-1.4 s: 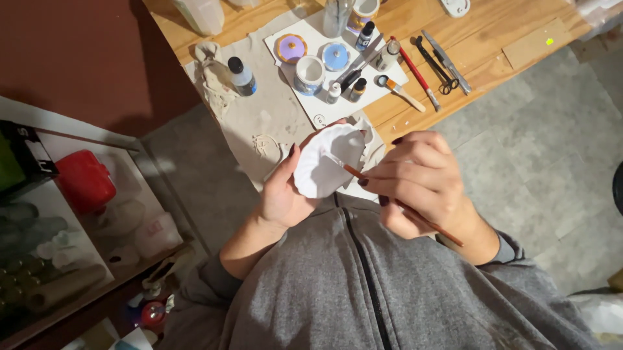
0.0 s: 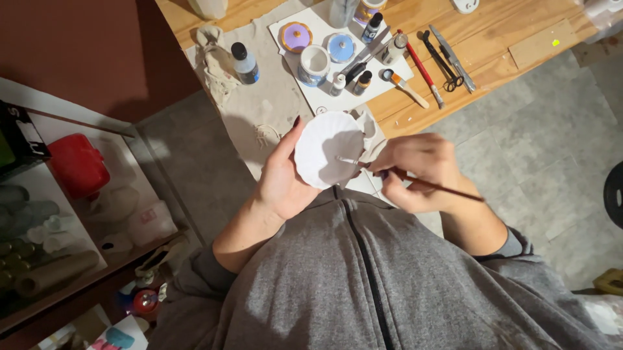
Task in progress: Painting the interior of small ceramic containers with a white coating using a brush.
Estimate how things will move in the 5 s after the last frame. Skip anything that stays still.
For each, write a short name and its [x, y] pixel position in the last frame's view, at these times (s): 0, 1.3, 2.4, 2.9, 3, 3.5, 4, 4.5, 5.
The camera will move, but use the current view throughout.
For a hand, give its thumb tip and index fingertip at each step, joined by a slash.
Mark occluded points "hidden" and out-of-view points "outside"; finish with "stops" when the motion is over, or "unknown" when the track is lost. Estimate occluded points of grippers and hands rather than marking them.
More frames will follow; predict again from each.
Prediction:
white shell-shaped ceramic dish: [329, 150] [335, 157] [297, 139] [315, 126] [318, 126] [319, 117] [323, 120] [323, 120] [311, 111]
thin reddish-brown paintbrush: [409, 179] [411, 194] [486, 105] [418, 99] [407, 101] [377, 96] [376, 78] [379, 77] [400, 128]
left hand: [298, 120]/[343, 116] [305, 127]/[347, 125] [259, 118]/[306, 101] [296, 108]/[325, 102] [301, 108]/[328, 100] [306, 100]/[328, 94] [310, 102]/[332, 98] [309, 101]/[332, 97] [287, 94]/[320, 88]
right hand: [388, 171]/[376, 168] [396, 185]/[381, 185] [477, 99]/[470, 93] [405, 97]/[402, 95] [400, 96]/[395, 96] [372, 96]/[369, 90] [367, 78]/[366, 81] [369, 76]/[368, 81] [399, 111]/[392, 104]

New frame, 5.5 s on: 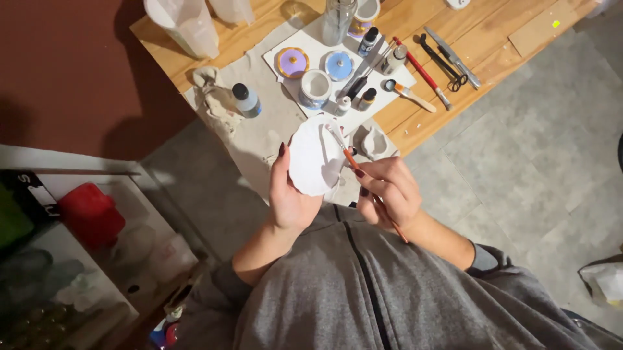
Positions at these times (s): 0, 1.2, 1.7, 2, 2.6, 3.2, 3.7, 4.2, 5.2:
white shell-shaped ceramic dish: [316, 156] [322, 160] [324, 163] [324, 166] [320, 164] [302, 156] [322, 141] [322, 142] [323, 146]
thin reddish-brown paintbrush: [369, 185] [378, 191] [399, 198] [397, 197] [388, 188] [404, 101] [365, 85] [357, 83] [351, 97]
small white paint bottle: [344, 105] [344, 105] [344, 105] [344, 105] [344, 105] [344, 105] [344, 105] [324, 96] [326, 90]
left hand: [282, 145]/[320, 124] [288, 152]/[323, 126] [291, 151]/[326, 127] [293, 153]/[332, 129] [291, 154]/[326, 127] [286, 144]/[311, 134] [325, 151]/[328, 122] [324, 154]/[329, 123] [326, 158]/[333, 124]
right hand: [364, 185]/[365, 176] [372, 187]/[373, 176] [393, 192]/[382, 179] [398, 193]/[386, 180] [388, 185]/[375, 172] [397, 102]/[391, 100] [356, 88]/[358, 92] [350, 89]/[349, 87] [346, 107]/[343, 99]

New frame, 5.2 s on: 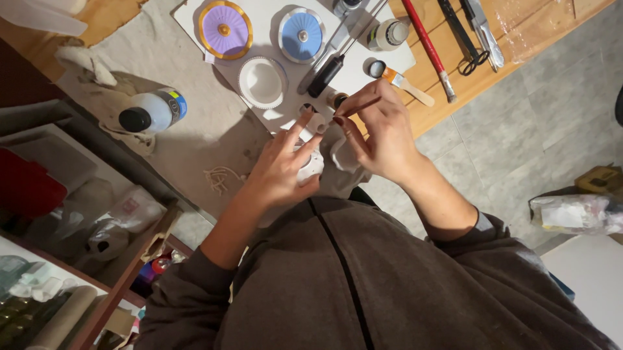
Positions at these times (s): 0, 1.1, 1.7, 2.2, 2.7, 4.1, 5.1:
white shell-shaped ceramic dish: [310, 163] [305, 158] [299, 223] [330, 340] [329, 344] [327, 332] [327, 340]
thin reddish-brown paintbrush: [352, 110] [411, 109] [427, 294] outside outside outside outside
small white paint bottle: [314, 123] outside stops
left hand: [314, 177]/[322, 131] [312, 170]/[315, 124] [244, 216]/[294, 175] outside/[306, 284] outside/[308, 290] outside/[308, 271] outside/[311, 282]
right hand: [344, 123]/[341, 115] [421, 103]/[412, 106] [448, 302]/[438, 291] outside/[398, 340] outside/[399, 346] outside/[415, 349] [414, 342]/[412, 348]

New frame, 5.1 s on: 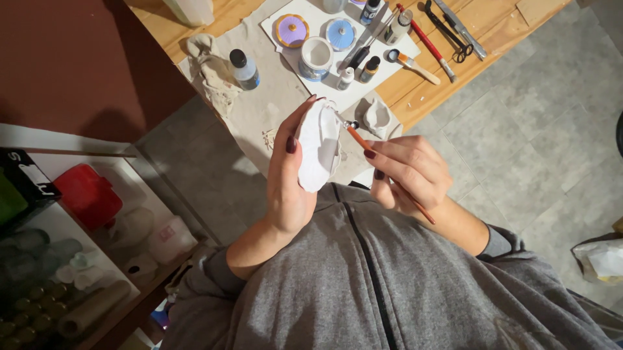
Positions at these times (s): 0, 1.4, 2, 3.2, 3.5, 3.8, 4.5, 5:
thin reddish-brown paintbrush: [385, 168] [389, 174] [389, 176] [396, 188] [397, 185] [397, 191] [391, 182] [396, 191]
left hand: [292, 140]/[311, 101] [303, 146]/[316, 104] [309, 146]/[318, 110] [303, 142]/[323, 105] [298, 139]/[325, 107] [297, 138]/[323, 107] [283, 129]/[321, 106] [287, 132]/[326, 108]
right hand: [379, 163]/[374, 153] [384, 167]/[378, 157] [382, 171]/[378, 164] [389, 179]/[379, 171] [397, 184]/[386, 172] [389, 183]/[379, 174] [385, 174]/[380, 169] [386, 179]/[376, 173]

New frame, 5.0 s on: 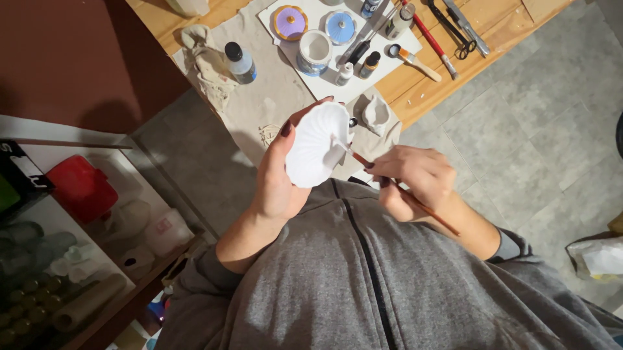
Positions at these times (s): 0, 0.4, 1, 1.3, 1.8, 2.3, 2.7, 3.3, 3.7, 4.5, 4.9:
thin reddish-brown paintbrush: [397, 187] [395, 179] [392, 179] [390, 184] [390, 187] [420, 169] [412, 181] [415, 169] [419, 168] [404, 181] [400, 173]
left hand: [288, 126]/[327, 102] [290, 126]/[328, 102] [290, 129]/[328, 102] [292, 129]/[328, 102] [294, 131]/[328, 103] [296, 132]/[326, 103] [300, 135]/[326, 104] [300, 133]/[328, 104] [301, 133]/[331, 106] [285, 121]/[334, 108] [289, 122]/[338, 111]
right hand: [387, 174]/[377, 168] [392, 173]/[386, 170] [390, 167]/[379, 159] [387, 169]/[377, 159] [385, 173]/[378, 165] [390, 153]/[389, 149] [385, 156]/[385, 148] [388, 146]/[387, 142] [386, 148]/[385, 144] [367, 170]/[374, 159] [379, 165]/[381, 160]

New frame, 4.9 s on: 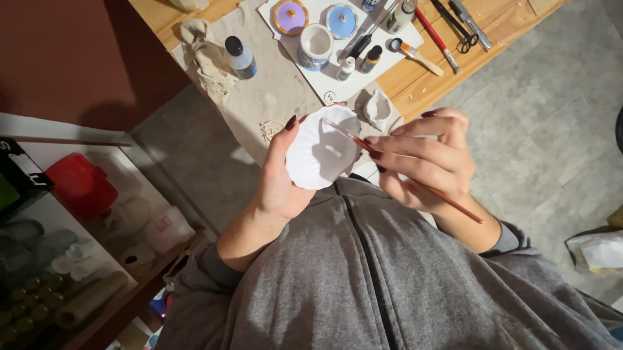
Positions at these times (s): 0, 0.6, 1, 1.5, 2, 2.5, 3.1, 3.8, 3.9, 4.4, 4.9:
white shell-shaped ceramic dish: [322, 148] [324, 151] [324, 151] [324, 149] [331, 142] [331, 140] [325, 149] [335, 147] [334, 146] [331, 145] [328, 144]
thin reddish-brown paintbrush: [402, 172] [394, 178] [408, 188] [409, 188] [395, 190] [404, 184] [401, 188] [410, 193] [411, 190] [405, 191] [411, 192]
left hand: [290, 121]/[339, 109] [292, 122]/[341, 113] [294, 124]/[343, 113] [298, 127]/[341, 109] [322, 149]/[333, 109] [330, 158]/[335, 111] [298, 152]/[327, 110] [333, 177]/[339, 118] [332, 173]/[338, 116] [331, 170]/[335, 114] [324, 168]/[332, 113]
right hand: [380, 164]/[382, 159] [375, 171]/[376, 163] [377, 178]/[374, 171] [384, 176]/[380, 172] [359, 182]/[366, 171] [367, 170]/[373, 165] [379, 170]/[379, 164] [382, 166]/[383, 170] [377, 171]/[380, 166] [370, 180]/[380, 167] [372, 184]/[381, 165]

